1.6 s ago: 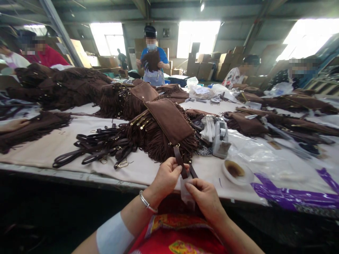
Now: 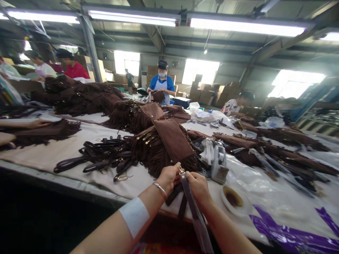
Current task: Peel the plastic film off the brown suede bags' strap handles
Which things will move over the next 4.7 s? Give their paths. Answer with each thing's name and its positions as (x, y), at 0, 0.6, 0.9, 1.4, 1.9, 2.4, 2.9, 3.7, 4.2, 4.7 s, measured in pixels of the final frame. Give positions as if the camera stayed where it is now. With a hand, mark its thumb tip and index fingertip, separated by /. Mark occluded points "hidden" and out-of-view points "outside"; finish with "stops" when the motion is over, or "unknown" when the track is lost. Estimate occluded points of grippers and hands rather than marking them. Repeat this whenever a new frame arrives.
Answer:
brown suede fringed bag: (174, 140) (175, 142) (174, 142) (175, 140) (178, 140) (176, 143) (175, 144) (174, 145) (176, 150) (175, 147)
dark brown wrist strap with gold clasp: (193, 205) (188, 205) (188, 203) (186, 199) (188, 204) (186, 207) (168, 212) (167, 213) (163, 218) (161, 223)
long clear plastic sleeve: (198, 219) (190, 211) (189, 208) (188, 205) (189, 209) (187, 212) (168, 218) (167, 219) (163, 223) (159, 228)
left hand: (181, 162)/(182, 168) (180, 171)/(181, 175) (179, 173)/(178, 169) (181, 172)/(181, 171) (176, 168)/(176, 171) (179, 174)/(177, 182) (178, 178)/(179, 183) (174, 177)/(177, 181) (173, 178)/(177, 187) (184, 193)/(179, 198)
right hand: (186, 172)/(184, 180) (182, 167)/(179, 170) (180, 169)/(179, 169) (180, 165)/(183, 169) (181, 171)/(180, 177) (180, 191)/(180, 197) (185, 177)/(183, 175) (182, 175)/(181, 173) (190, 174)/(191, 178) (176, 171)/(181, 182)

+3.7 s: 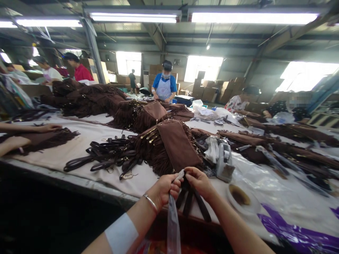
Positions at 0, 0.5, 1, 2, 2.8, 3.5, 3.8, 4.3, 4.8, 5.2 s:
dark brown wrist strap with gold clasp: (173, 210) (168, 214) (167, 220) (166, 220) (168, 225) (172, 220) (174, 210) (174, 211) (181, 184) (180, 184)
long clear plastic sleeve: (173, 216) (168, 219) (165, 225) (165, 227) (167, 230) (172, 225) (174, 216) (173, 216) (182, 183) (181, 182)
left hand: (179, 175)/(181, 179) (178, 175)/(181, 184) (189, 191)/(184, 195) (182, 186)/(181, 191) (184, 187)/(183, 194) (183, 187)/(182, 193) (185, 186)/(183, 193) (185, 185)/(183, 192) (181, 189)/(180, 198) (179, 192)/(180, 199)
right hand: (187, 173)/(185, 170) (194, 171)/(195, 176) (180, 169)/(185, 179) (188, 171)/(185, 171) (181, 184)/(180, 186) (225, 164)/(222, 160) unknown

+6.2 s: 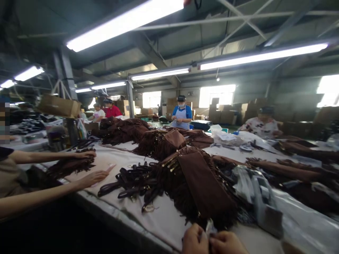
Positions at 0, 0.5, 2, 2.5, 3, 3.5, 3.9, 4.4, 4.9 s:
brown suede fringed bag: (204, 186) (203, 178) (207, 187) (207, 189) (206, 188) (206, 187) (208, 187) (207, 180) (206, 173)
dark brown wrist strap with gold clasp: (210, 229) outside outside outside outside outside outside outside outside
long clear plastic sleeve: (210, 227) outside outside outside outside outside outside outside outside
left hand: (209, 231)/(205, 237) (213, 236)/(212, 232) (229, 248)/outside (222, 245)/(225, 252) (226, 249)/outside (221, 250)/outside (232, 243)/(233, 253) (222, 214)/(229, 228) (210, 211)/(209, 212)
right hand: (209, 241)/(215, 250) (215, 246)/(212, 245) (223, 245)/(222, 252) (226, 249)/outside (224, 252)/(220, 252) (224, 248)/(222, 251) outside outside outside/(248, 251)

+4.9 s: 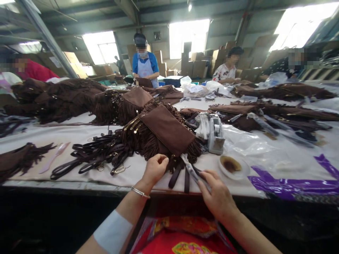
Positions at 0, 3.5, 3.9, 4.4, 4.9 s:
dark brown wrist strap with gold clasp: (197, 177) (189, 225) stops
long clear plastic sleeve: (199, 180) (204, 205) stops
short clear plastic sleeve: hidden (254, 162) (181, 174) (182, 182) (184, 182)
left hand: (171, 160)/(171, 160) (180, 168)/(179, 168) (173, 168)/(176, 171) (177, 169)/(178, 171) (178, 169)/(178, 171)
right hand: (200, 181)/(197, 175) (250, 164)/(251, 172) (182, 179)/(179, 170) (207, 175)/(205, 169) (212, 166)/(216, 173)

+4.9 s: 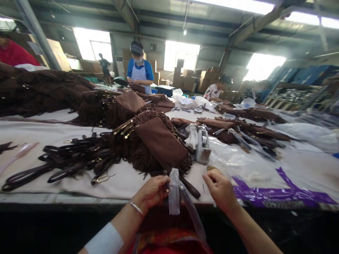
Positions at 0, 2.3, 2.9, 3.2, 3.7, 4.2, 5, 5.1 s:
short clear plastic sleeve: (174, 192) (178, 213) (178, 208) (175, 203) (161, 199) (155, 194) stops
left hand: (170, 178)/(169, 181) (168, 174)/(169, 178) (169, 177)/(170, 181) (163, 181)/(165, 184) (159, 177)/(160, 180) (160, 172)/(160, 174) (163, 175)/(162, 181) (162, 177)/(163, 182)
right hand: (202, 175)/(205, 183) (171, 196)/(172, 202) (170, 189)/(171, 195) (169, 184)/(172, 193) (165, 184)/(167, 191) (162, 181)/(164, 184) (168, 179)/(161, 174) (165, 180)/(158, 173)

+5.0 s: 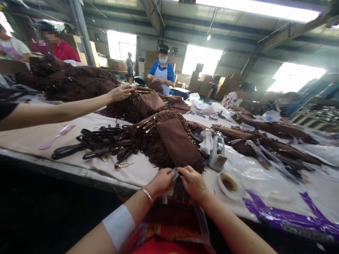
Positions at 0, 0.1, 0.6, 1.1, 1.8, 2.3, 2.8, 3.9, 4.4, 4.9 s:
short clear plastic sleeve: (169, 187) (169, 188) (167, 189) (166, 198) (168, 195) (172, 200) (172, 199) (176, 176) stops
left hand: (179, 171)/(177, 176) (179, 172)/(178, 177) (176, 176)/(175, 181) (179, 176)/(175, 181) (178, 175)/(175, 180) (181, 172)/(177, 180) (182, 172)/(177, 180) (177, 176)/(177, 184) (175, 178)/(175, 184) (175, 178)/(176, 184)
right hand: (183, 176)/(177, 170) (180, 176)/(174, 169) (176, 172)/(176, 176) (178, 174)/(178, 177) (189, 178)/(184, 175) (232, 154)/(229, 156) unknown

